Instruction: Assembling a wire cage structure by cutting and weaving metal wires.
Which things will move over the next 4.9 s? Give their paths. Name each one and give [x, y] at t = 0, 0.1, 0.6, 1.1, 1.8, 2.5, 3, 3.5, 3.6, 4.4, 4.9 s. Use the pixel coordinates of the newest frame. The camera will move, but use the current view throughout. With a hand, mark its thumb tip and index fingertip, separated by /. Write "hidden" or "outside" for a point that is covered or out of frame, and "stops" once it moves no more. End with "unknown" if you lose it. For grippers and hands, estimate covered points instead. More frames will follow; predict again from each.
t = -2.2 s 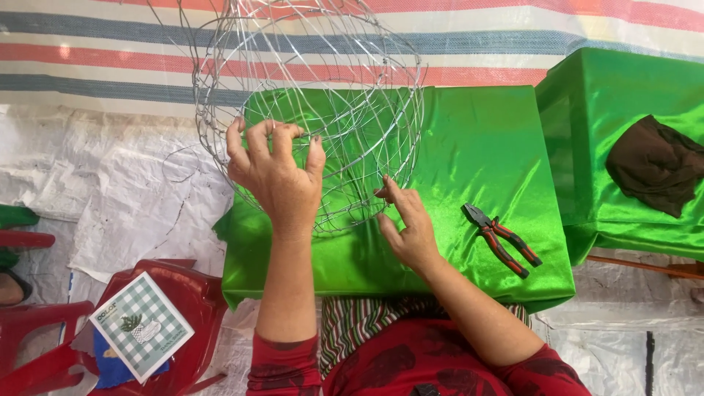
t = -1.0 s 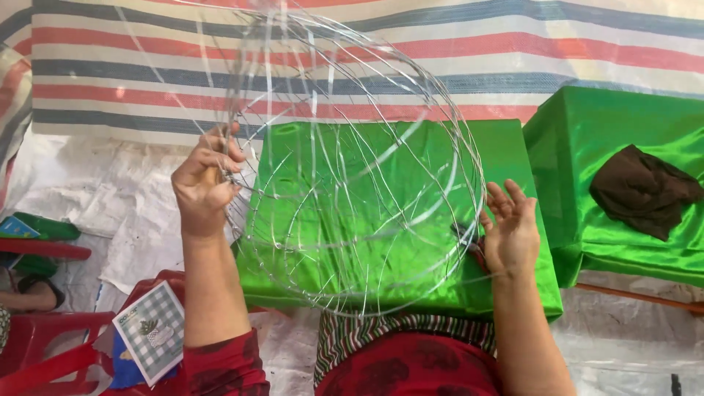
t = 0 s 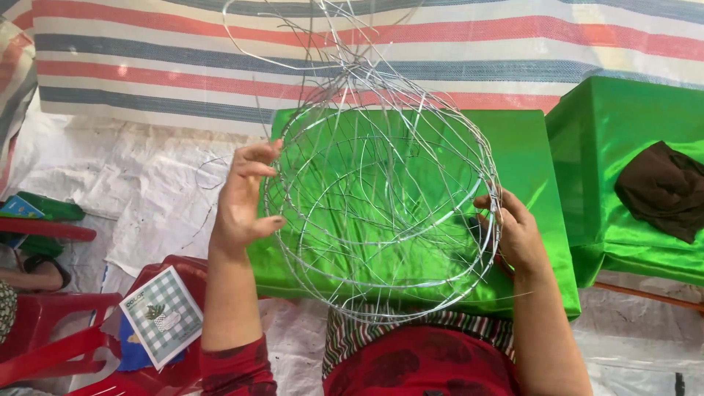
silver wire cage: [380, 196] [383, 197] [389, 202] [393, 209] [394, 210] [403, 208] [407, 214] [411, 215] [410, 214] [419, 200] [418, 194]
left hand: [283, 216]/[271, 177] [256, 188]/[248, 151] [295, 146]/[323, 143] [320, 152]/[342, 141] [327, 158]/[336, 141] [299, 167]/[327, 160] [306, 171]/[325, 163] [303, 173]/[325, 166] [301, 173]/[324, 166] [307, 190]/[327, 180] [304, 196]/[323, 184]
right hand: [497, 211]/[490, 186] [497, 210]/[489, 187] [495, 215]/[486, 192] [503, 211]/[486, 189] [504, 210]/[486, 186] [507, 213]/[485, 188] [513, 214]/[488, 188] [512, 214]/[492, 190] [512, 209]/[492, 188] [511, 199]/[488, 183] [510, 197]/[499, 182]

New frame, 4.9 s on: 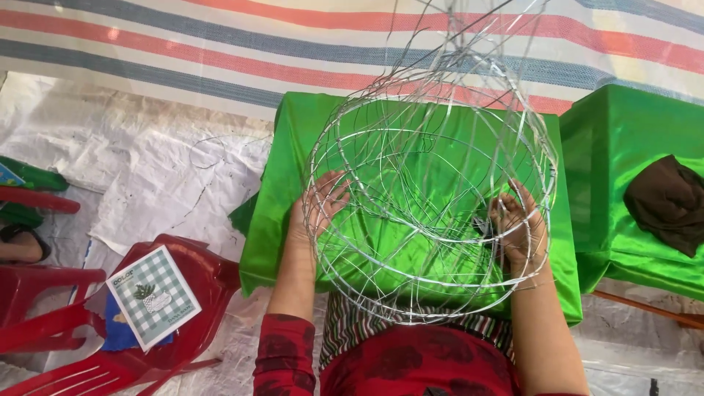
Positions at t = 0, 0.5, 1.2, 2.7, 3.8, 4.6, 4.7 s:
silver wire cage: [431, 189] [440, 191] [433, 188] [438, 186] [445, 194] [445, 200] [438, 202]
left hand: [313, 183]/[333, 171] [319, 195]/[337, 172] [316, 181]/[331, 168] [314, 189]/[334, 182] [321, 182]/[334, 179] [332, 183]/[356, 165] [331, 182]/[355, 166]
right hand: [525, 199]/[513, 183] [530, 202]/[511, 181] [532, 207]/[512, 183] [532, 206]/[521, 183] [544, 208]/[524, 180] stops

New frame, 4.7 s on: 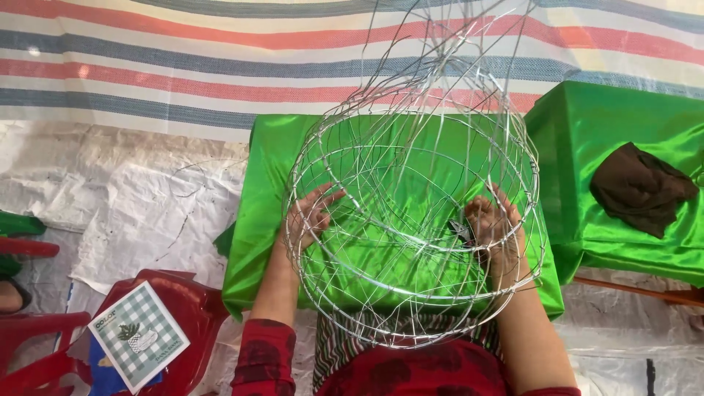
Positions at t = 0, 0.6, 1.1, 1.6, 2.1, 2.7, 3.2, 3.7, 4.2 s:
silver wire cage: [414, 211] [423, 234] [419, 251] [416, 250] [406, 259] [404, 261] [402, 259] [398, 256] [379, 189]
left hand: [306, 202]/[330, 183] [315, 190]/[326, 185] [333, 201]/[340, 179] [331, 195]/[340, 180] [317, 186]/[328, 185] [316, 185]/[326, 186] [318, 185]/[324, 188] [313, 181]/[328, 182] [247, 197]/[248, 188]
right hand: [513, 208]/[491, 184] [514, 213]/[494, 186] [509, 203]/[491, 182] [506, 212]/[486, 182] [501, 210]/[482, 184] [491, 204]/[478, 186] [496, 220]/[480, 187] [523, 213]/[492, 185] [515, 209]/[499, 186]

